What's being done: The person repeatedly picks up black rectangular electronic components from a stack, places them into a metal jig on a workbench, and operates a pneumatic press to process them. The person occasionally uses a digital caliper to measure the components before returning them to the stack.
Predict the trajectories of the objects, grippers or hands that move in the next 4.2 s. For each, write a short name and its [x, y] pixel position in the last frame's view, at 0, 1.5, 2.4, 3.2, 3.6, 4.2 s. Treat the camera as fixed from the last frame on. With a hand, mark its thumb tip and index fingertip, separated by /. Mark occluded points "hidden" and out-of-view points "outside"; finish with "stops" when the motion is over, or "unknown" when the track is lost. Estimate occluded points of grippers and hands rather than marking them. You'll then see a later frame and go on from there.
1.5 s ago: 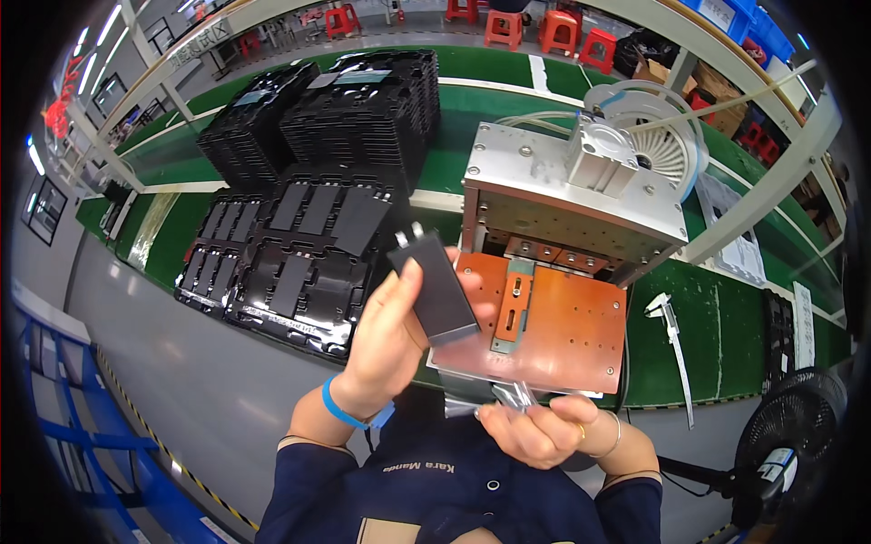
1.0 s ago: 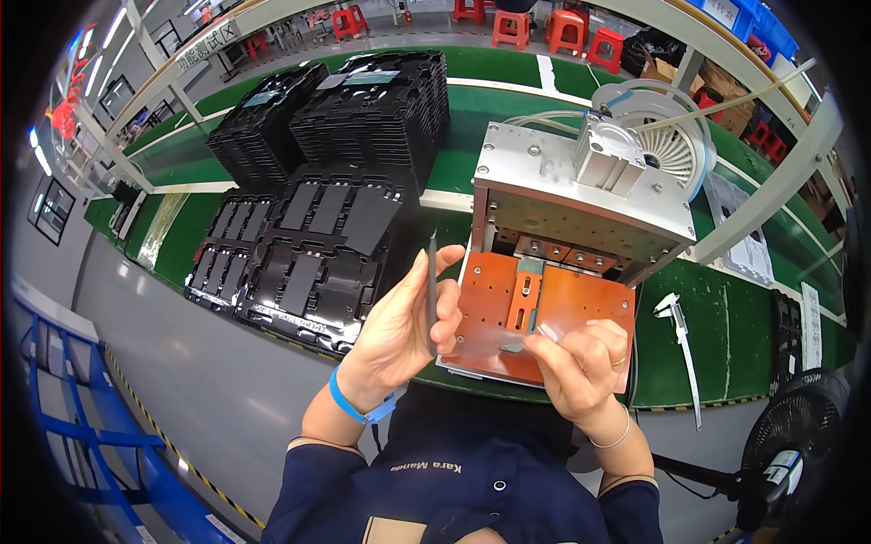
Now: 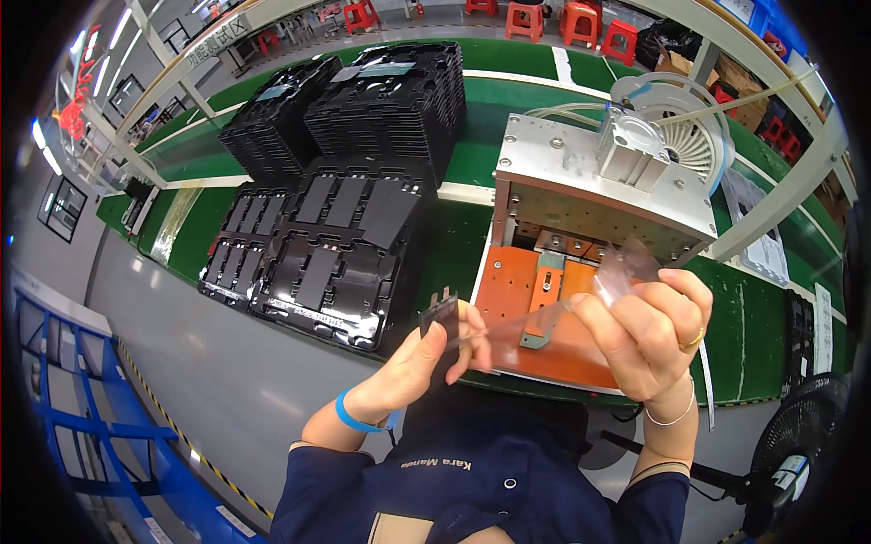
black rectangular battery cell: [441, 333] hidden [289, 219] stops
clear plastic film: [578, 299] [599, 316] [581, 263] [568, 294] [542, 275] [603, 261]
left hand: [435, 323]/[489, 326] [296, 191]/[264, 178] [531, 285]/[529, 297] [568, 266]/[574, 262] [520, 244]/[517, 258] [575, 299]/[590, 251]
right hand: [589, 323]/[579, 300] [603, 325]/[613, 307] [618, 271]/[639, 209] [568, 308]/[627, 231] [558, 410]/[641, 238] [644, 237]/[631, 218]

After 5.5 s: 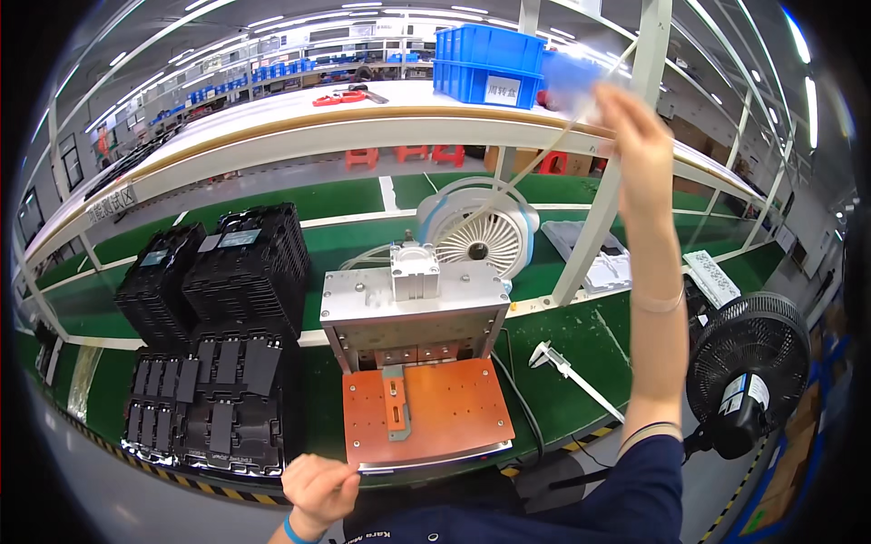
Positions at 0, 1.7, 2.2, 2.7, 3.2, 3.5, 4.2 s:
black rectangular battery cell: [188, 379] [188, 379] [188, 379] [188, 379] [192, 376] [195, 377] [272, 375]
black rectangular battery cell: [263, 367] [263, 367] [263, 367] [263, 367] [268, 374] [274, 376] [443, 410]
left hand: [359, 469]/[352, 466] [363, 466]/[360, 464] [306, 476]/[300, 475] [194, 380]/[174, 383] [203, 384]/[182, 383] [195, 383]/[184, 382] [271, 379]/[258, 380]

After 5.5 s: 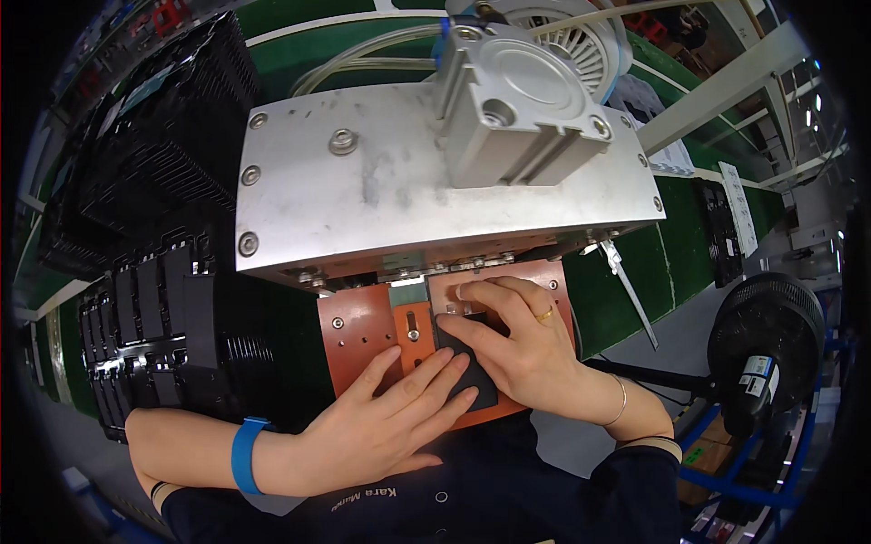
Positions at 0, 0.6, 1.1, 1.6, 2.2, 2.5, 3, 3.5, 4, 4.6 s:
black rectangular battery cell: [199, 333] [199, 333] [199, 333] [199, 333] [199, 333] [199, 333] [215, 326] [480, 378] [466, 369] [467, 368]
black rectangular battery cell: [465, 362] [453, 322] [457, 329] [456, 332] [474, 340] [287, 382] [154, 396] [144, 395] stops
left hand: [436, 464]/[464, 393] [441, 454]/[453, 365] [443, 449]/[452, 367] [440, 445]/[446, 370] [442, 400]/[426, 369] [273, 397]/[263, 367] [152, 406]/[141, 384] [150, 449]/[115, 401] [443, 464]/[468, 398] [440, 466]/[467, 402]
right hand: [477, 342]/[451, 314] [474, 382]/[475, 346] [476, 383]/[476, 351] [479, 387]/[464, 349] [495, 358]/[509, 323] [381, 403]/[367, 373] [243, 319]/[203, 303] [510, 374]/[480, 366] [486, 338]/[468, 322] [485, 343]/[455, 322]

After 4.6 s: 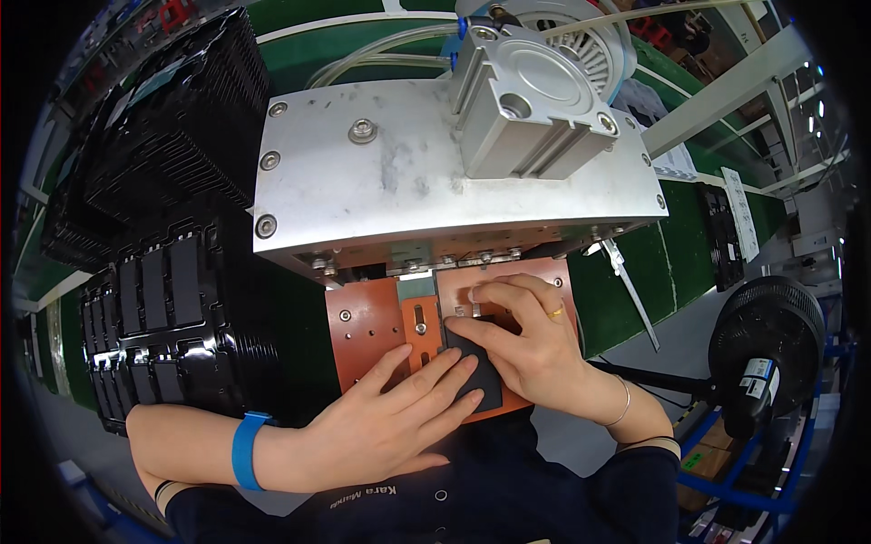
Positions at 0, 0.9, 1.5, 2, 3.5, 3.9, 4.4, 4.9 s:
black rectangular battery cell: [472, 363] [461, 317] [465, 324] [466, 318] [412, 349] [397, 339] stops
digital caliper: [623, 276] [623, 276] [623, 276] [623, 276] [623, 276] [630, 280] [606, 345] [592, 348]
left hand: [443, 463]/[472, 398] [446, 443]/[454, 349] [446, 439]/[451, 357] [441, 417]/[443, 380] [430, 343]/[435, 336] [417, 327]/[418, 313] [415, 334]/[406, 314] [412, 335]/[406, 316]
right hand: [490, 339]/[462, 317] [479, 372]/[481, 336] [481, 381]/[476, 349] [494, 335]/[503, 288] [611, 282]/[625, 256] [622, 286]/[630, 267] [569, 343]/[604, 302] [544, 343]/[575, 305]

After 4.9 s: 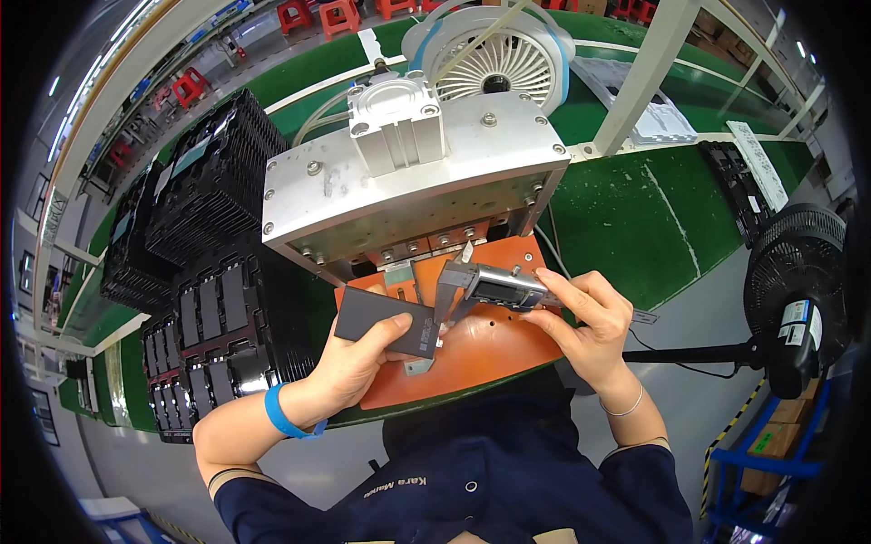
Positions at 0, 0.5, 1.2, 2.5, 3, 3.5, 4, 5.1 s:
black rectangular battery cell: [386, 322] [386, 321] [383, 320] [383, 320] [383, 321] [383, 319] [219, 381] [240, 390]
digital caliper: [531, 294] [530, 294] [527, 294] [525, 290] [522, 305] [521, 301] [652, 245] [632, 253]
left hand: [402, 315]/[401, 304] [401, 315]/[399, 303] [398, 314]/[397, 299] [400, 312]/[405, 303] [398, 310]/[414, 306] [403, 306]/[416, 301] [252, 390]/[232, 362] [180, 397]/[174, 379]
right hand: [526, 314]/[539, 270] [528, 315]/[541, 271] [525, 313]/[539, 270] [522, 313]/[539, 267] [523, 327]/[537, 284] [528, 322]/[542, 275] [646, 246]/[658, 228] [599, 256]/[602, 241]

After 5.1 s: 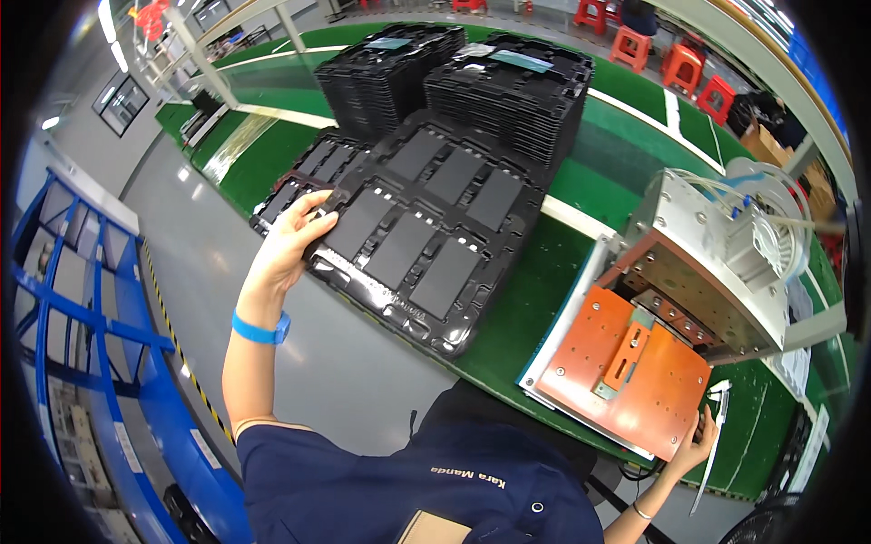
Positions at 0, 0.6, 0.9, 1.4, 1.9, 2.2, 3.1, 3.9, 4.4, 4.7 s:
black rectangular battery cell: [445, 277] [299, 216] [310, 216] [308, 222] [308, 222] [308, 222] hidden hidden hidden hidden
black rectangular battery cell: [357, 224] [256, 193] [270, 202] [275, 203] [275, 203] [275, 203] [275, 203] [275, 203] hidden hidden
black plastic tray: [425, 218] [303, 186] [313, 190] stops
black rectangular battery cell: hidden [496, 208] [496, 208] [496, 208] [488, 212] [486, 216] hidden [627, 385] [622, 393] [621, 394]
black rectangular battery cell: hidden [422, 176] [422, 176] [422, 176] [422, 173] [424, 175] [413, 163] [524, 229] stops
left hand: [334, 216]/[339, 197] [237, 189]/[244, 178] [258, 200]/[256, 195] [274, 184]/[262, 172] [430, 176]/[399, 169] [431, 180]/[398, 170] [414, 162]/[401, 163] [556, 314]/[552, 293] [550, 455]/[610, 420] [547, 452]/[610, 417]
right hand: [697, 416]/[707, 407] [699, 417]/[707, 408] [700, 418]/[709, 409] [724, 413]/[728, 411] [498, 204]/[501, 201] [482, 205]/[490, 199] [476, 200]/[479, 193] [643, 412]/[646, 385] [644, 383]/[652, 352] [644, 381]/[648, 351]

